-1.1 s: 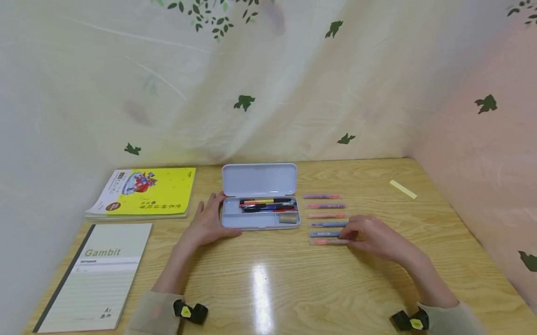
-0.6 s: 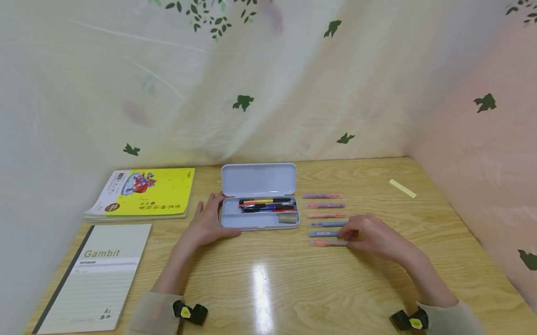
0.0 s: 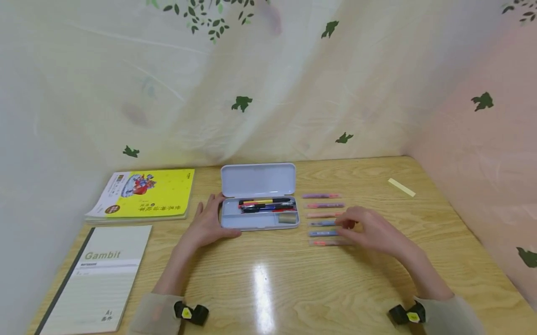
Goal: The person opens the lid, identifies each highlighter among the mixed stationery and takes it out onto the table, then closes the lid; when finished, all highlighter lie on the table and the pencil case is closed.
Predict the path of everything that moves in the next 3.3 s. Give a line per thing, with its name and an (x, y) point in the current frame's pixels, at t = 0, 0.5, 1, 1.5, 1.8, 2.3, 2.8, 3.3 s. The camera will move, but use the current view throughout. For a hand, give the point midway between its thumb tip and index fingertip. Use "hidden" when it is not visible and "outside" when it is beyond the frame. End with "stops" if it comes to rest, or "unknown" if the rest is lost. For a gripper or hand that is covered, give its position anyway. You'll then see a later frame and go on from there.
light blue hinged pencil case: (259, 197) (259, 197) (259, 197) (259, 199) (259, 203) (258, 211) stops
right hand: (337, 230) (311, 174) (287, 161) (285, 167) (279, 178) (263, 201) (259, 212) (261, 214)

